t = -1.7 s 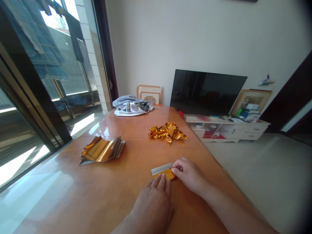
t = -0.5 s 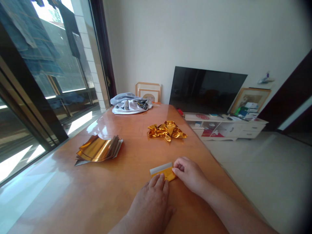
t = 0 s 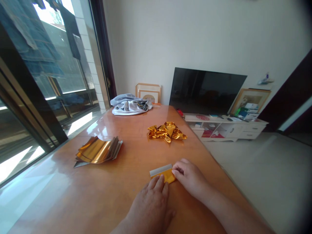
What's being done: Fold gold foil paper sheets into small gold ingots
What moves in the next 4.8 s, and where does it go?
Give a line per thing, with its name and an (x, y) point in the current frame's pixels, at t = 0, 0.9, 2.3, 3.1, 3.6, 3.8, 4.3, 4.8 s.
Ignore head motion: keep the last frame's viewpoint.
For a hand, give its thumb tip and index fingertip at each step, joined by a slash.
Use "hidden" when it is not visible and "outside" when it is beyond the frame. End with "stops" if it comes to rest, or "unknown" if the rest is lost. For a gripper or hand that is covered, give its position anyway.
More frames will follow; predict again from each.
gold foil paper sheet: (162, 174) (164, 174) (165, 176) (165, 177) (164, 178) (164, 177) (163, 179) (163, 180)
left hand: (176, 212)/(171, 187) (181, 207)/(174, 183) (178, 211)/(172, 190) (160, 191)/(162, 190) (153, 188)/(161, 185) (152, 187)/(160, 183) (152, 188)/(159, 185) (156, 191)/(160, 186)
right hand: (176, 171)/(175, 174) (176, 170)/(175, 174) (184, 188)/(181, 178) (181, 200)/(170, 181) (176, 200)/(163, 186) (174, 200)/(161, 187) (174, 204)/(157, 194) (181, 212)/(161, 197)

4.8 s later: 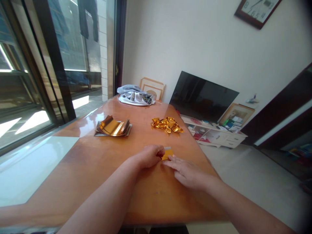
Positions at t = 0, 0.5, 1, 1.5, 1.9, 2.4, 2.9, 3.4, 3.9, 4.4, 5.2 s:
gold foil paper sheet: (166, 153) (165, 153) (167, 153) (168, 152) (165, 152) (162, 154) (159, 155) (159, 152) (159, 152) (159, 152) (162, 151)
left hand: (160, 160)/(163, 158) (158, 160)/(164, 156) (157, 160)/(163, 157) (159, 159)/(164, 161) (159, 157)/(164, 162) (156, 155)/(158, 155) (155, 154)/(158, 155) (154, 154)/(158, 155) (153, 153)/(155, 154) (154, 151)/(154, 153) (157, 150)/(155, 152)
right hand: (177, 173)/(164, 163) (165, 160)/(168, 160) (174, 159)/(178, 159) (172, 151)/(171, 149) (169, 152)/(166, 151) (170, 153)/(168, 151) (162, 161)/(160, 159) (162, 156)/(161, 158) (164, 152)/(165, 157) (164, 152)/(165, 155) (168, 153)/(165, 154)

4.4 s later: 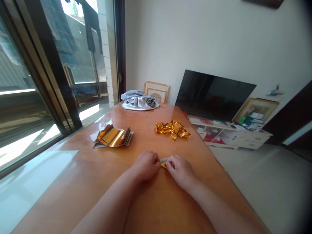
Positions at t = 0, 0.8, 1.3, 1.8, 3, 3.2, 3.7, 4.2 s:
gold foil paper sheet: (163, 163) (166, 163) (167, 162) (167, 162) (163, 163) (163, 164) (168, 164) (170, 165)
left hand: (157, 163)/(157, 165) (160, 161)/(158, 164) (159, 161)/(157, 164) (159, 162)/(158, 162) (162, 161)/(163, 163) stops
right hand: (169, 163)/(170, 167) (173, 165)/(170, 167) (170, 174)/(167, 171) (170, 175)/(167, 169) (168, 172)/(164, 170) (167, 172)/(163, 170) (173, 176)/(170, 175) (178, 180)/(172, 178)

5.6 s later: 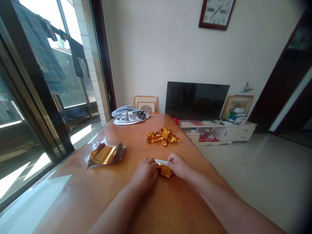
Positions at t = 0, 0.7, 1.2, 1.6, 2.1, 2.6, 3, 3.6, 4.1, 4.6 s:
left hand: (156, 171)/(160, 173) (165, 177)/(165, 175) (164, 176)/(163, 180) (164, 173)/(163, 178) (163, 170)/(161, 174) (162, 170)/(161, 173) (162, 171)/(161, 173) (164, 171)/(167, 172) stops
right hand: (167, 165)/(168, 164) (170, 166)/(170, 163) (175, 175)/(171, 175) (175, 176)/(171, 174) (172, 173)/(173, 175) (170, 172)/(173, 174) (171, 172)/(173, 173) (172, 171)/(175, 171) (174, 171)/(174, 172) (173, 174)/(169, 175)

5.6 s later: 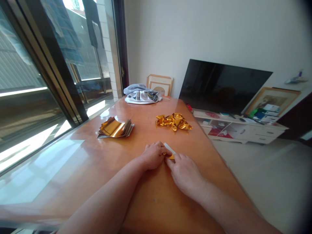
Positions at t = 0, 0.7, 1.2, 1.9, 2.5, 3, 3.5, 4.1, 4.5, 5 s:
right hand: (174, 166)/(167, 161) (176, 169)/(169, 160) (174, 167)/(167, 163) (176, 165)/(173, 164) (184, 157)/(183, 162) (175, 153)/(175, 156) (172, 150)/(174, 154) stops

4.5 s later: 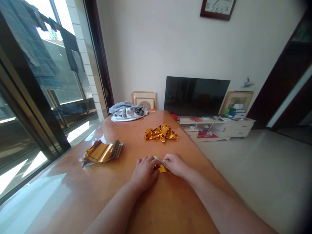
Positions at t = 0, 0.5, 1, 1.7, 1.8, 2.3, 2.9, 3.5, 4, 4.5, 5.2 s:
gold foil paper sheet: (161, 166) (162, 166) (161, 166) (159, 164) (158, 165) (157, 165) (154, 161) (159, 219) outside outside hidden
left hand: (158, 169)/(161, 168) (159, 170)/(163, 172) (159, 170)/(162, 173) (158, 167)/(155, 152) (158, 163)/(154, 151) (160, 162)/(156, 159) (152, 157)/(153, 162) (153, 209)/(153, 219) unknown
right hand: (164, 162)/(165, 166) (165, 163)/(165, 166) (164, 166)/(164, 167) (163, 167)/(165, 167) (163, 166)/(165, 166) (162, 167)/(162, 166) (159, 163)/(162, 167) (174, 228)/(175, 228) unknown

